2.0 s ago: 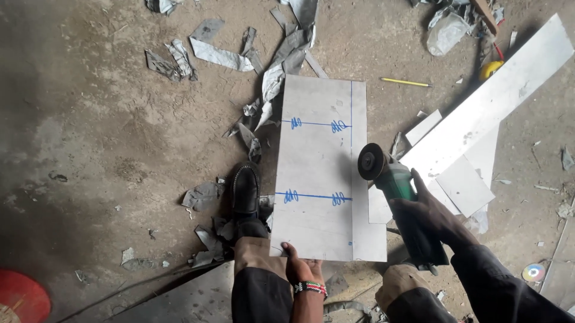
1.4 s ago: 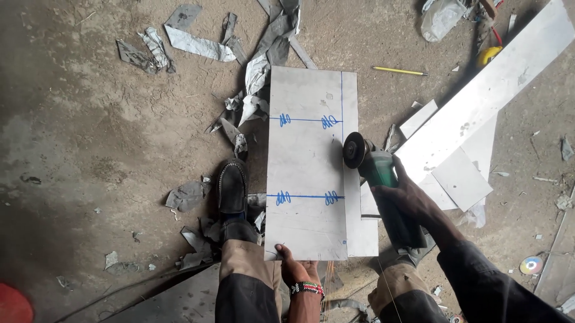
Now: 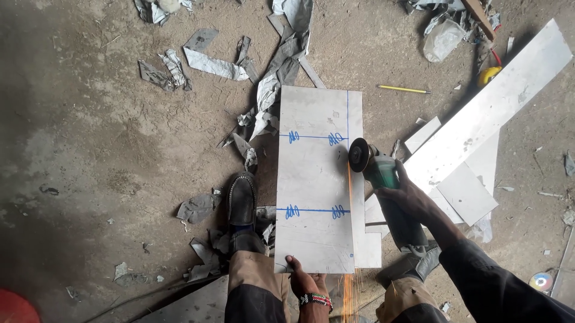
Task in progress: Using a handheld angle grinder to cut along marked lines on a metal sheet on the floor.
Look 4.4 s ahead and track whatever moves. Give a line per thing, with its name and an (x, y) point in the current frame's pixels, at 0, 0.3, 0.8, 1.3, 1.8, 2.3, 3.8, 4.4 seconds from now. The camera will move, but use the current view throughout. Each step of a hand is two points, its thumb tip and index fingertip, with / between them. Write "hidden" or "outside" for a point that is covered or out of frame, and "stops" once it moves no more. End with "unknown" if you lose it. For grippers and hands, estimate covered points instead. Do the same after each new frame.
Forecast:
green angle grinder: (386, 182) (385, 179) (384, 171) (385, 165) (382, 189) (382, 185) (381, 169) (380, 157)
right hand: (379, 192)/(389, 163) (376, 189)/(394, 157) (374, 180)/(390, 151) (374, 180)/(395, 149) (372, 201)/(386, 168) (370, 199)/(383, 166) (370, 178)/(383, 151) (367, 164)/(389, 136)

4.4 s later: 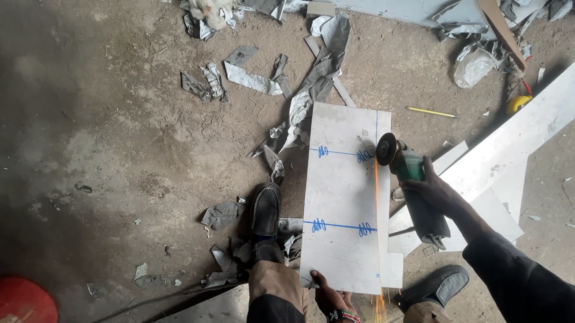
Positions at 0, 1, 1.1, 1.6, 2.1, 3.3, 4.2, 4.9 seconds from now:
green angle grinder: (413, 176) (411, 184) (410, 181) (407, 181) (415, 199) (407, 176) (407, 172) (406, 167)
metal sheet with blue markings: (346, 196) (345, 195) (343, 195) (338, 194) (335, 187) stops
left hand: (311, 270)/(323, 276) (308, 269)/(322, 272) (305, 270)/(320, 273) (292, 265)/(308, 270) (285, 255)/(298, 271) (292, 250)/(301, 261) (290, 252)/(298, 260) (292, 252)/(295, 268)
right hand: (401, 182)/(422, 155) (402, 192)/(423, 164) (403, 192)/(424, 163) (398, 188)/(419, 162) (400, 201)/(422, 182) (397, 178)/(415, 161) (396, 176)/(417, 157) (396, 172)/(418, 151)

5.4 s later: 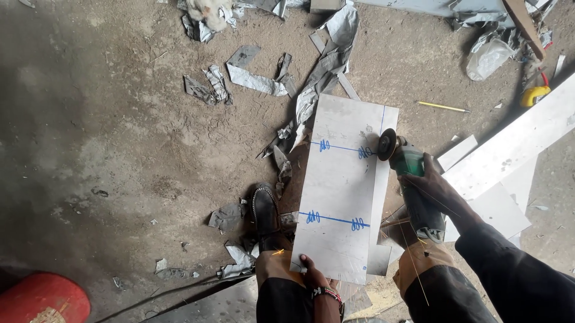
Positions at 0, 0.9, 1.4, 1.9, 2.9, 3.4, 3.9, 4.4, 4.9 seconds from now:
green angle grinder: (412, 170) (414, 156) (413, 149) (413, 142) (416, 128) (412, 165) (409, 162) (411, 152) (410, 153)
right hand: (401, 176)/(419, 156) (401, 163)/(421, 143) (401, 156)/(419, 142) (402, 148)/(420, 137) (401, 140)/(425, 118) (405, 169)/(430, 144) (404, 168)/(425, 146) (402, 160)/(425, 136) (400, 160)/(421, 139)

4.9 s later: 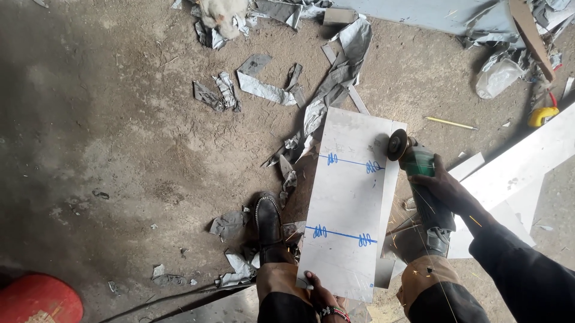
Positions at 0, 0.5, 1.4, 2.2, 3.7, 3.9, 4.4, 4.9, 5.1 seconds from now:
green angle grinder: (422, 168) (422, 164) (424, 154) (420, 153) (497, 225) (525, 263) outside (509, 273) (496, 275)
metal sheet with blue markings: (349, 202) (349, 202) (347, 201) (347, 201) (346, 196) (352, 186) (334, 144) (351, 152) (343, 143)
left hand: (305, 272)/(315, 276) (305, 272)/(317, 277) (304, 272)/(316, 279) (302, 270)/(316, 278) (323, 280)/(318, 277) (328, 277)/(301, 255) (319, 230)/(316, 236) (315, 224)/(318, 223) (304, 216)/(306, 208)
right hand: (412, 175)/(433, 154) (413, 171)/(433, 151) (414, 162)/(430, 145) (410, 159)/(424, 145) (506, 222)/(484, 213) (547, 264)/(503, 260) outside/(542, 295) (541, 290)/(495, 278) (531, 288)/(496, 274)

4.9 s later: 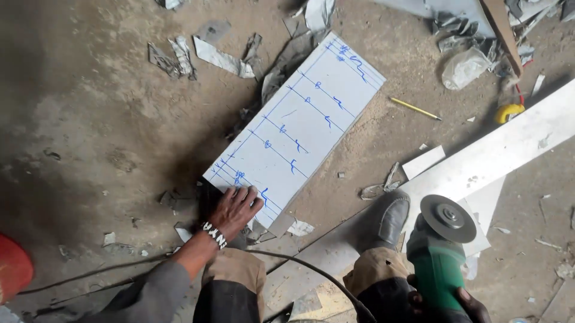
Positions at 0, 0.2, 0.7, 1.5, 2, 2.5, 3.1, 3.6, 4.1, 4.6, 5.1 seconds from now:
green angle grinder: (440, 267) (432, 270) (421, 261) (411, 158) (393, 123) (388, 126) (384, 144) (379, 172) (395, 158) (375, 171) (371, 219)
metal sheet with blue markings: (296, 130) (296, 123) (296, 116) (294, 162) (290, 164) (292, 164) (292, 166) (293, 166) (298, 164) (293, 167) (300, 169)
left hand: (252, 201)/(253, 200) (250, 194)/(252, 186) (245, 197)/(237, 179) (256, 232)/(253, 224) (259, 227)/(256, 220) (264, 227)/(260, 221) (268, 229)/(265, 223) (270, 231)/(268, 225) (270, 235)/(268, 228) (268, 231)/(267, 224) (275, 239)/(275, 232)
right hand: (465, 285)/(428, 272) (461, 284)/(434, 269) (422, 270)/(414, 246) (392, 171)/(433, 128) (372, 139)/(406, 99) (368, 146)/(399, 103) (366, 167)/(396, 122) (365, 202)/(392, 157) (377, 181)/(405, 130) (363, 187)/(393, 136) (362, 238)/(388, 187)

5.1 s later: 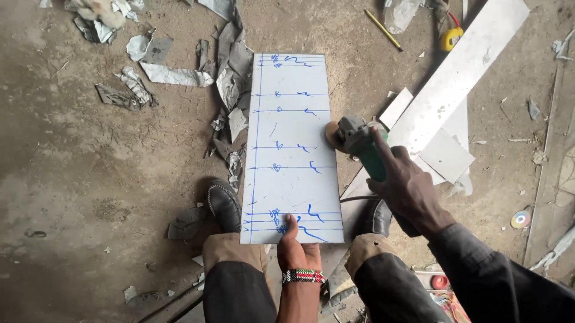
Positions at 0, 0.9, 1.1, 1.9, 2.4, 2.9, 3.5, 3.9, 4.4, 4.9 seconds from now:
green angle grinder: (372, 160) (402, 222) (409, 239) (423, 282) (384, 144) (386, 162) (407, 246) (412, 274) (425, 257) (413, 244)
metal sheet with blue markings: (290, 144) (300, 141) (301, 141) (303, 138) (303, 135) (302, 134) (306, 134) (298, 139) (291, 130) (290, 131)
left hand: (293, 215)/(289, 210) (306, 213)/(296, 208) (306, 211)/(299, 207) (305, 212)/(303, 204) (300, 208)/(301, 206) (302, 208)/(301, 205) (310, 209)/(305, 203) (305, 210)/(301, 203) (288, 205)/(290, 203) (278, 162)/(246, 158)
right hand: (370, 181)/(377, 125) (402, 253)/(403, 196) (403, 268)/(406, 213) (423, 316)/(429, 258) (376, 165)/(395, 112) (379, 184)/(396, 130) (398, 273)/(421, 219) (406, 301)/(425, 246) (416, 278)/(439, 229) (404, 269)/(428, 223)

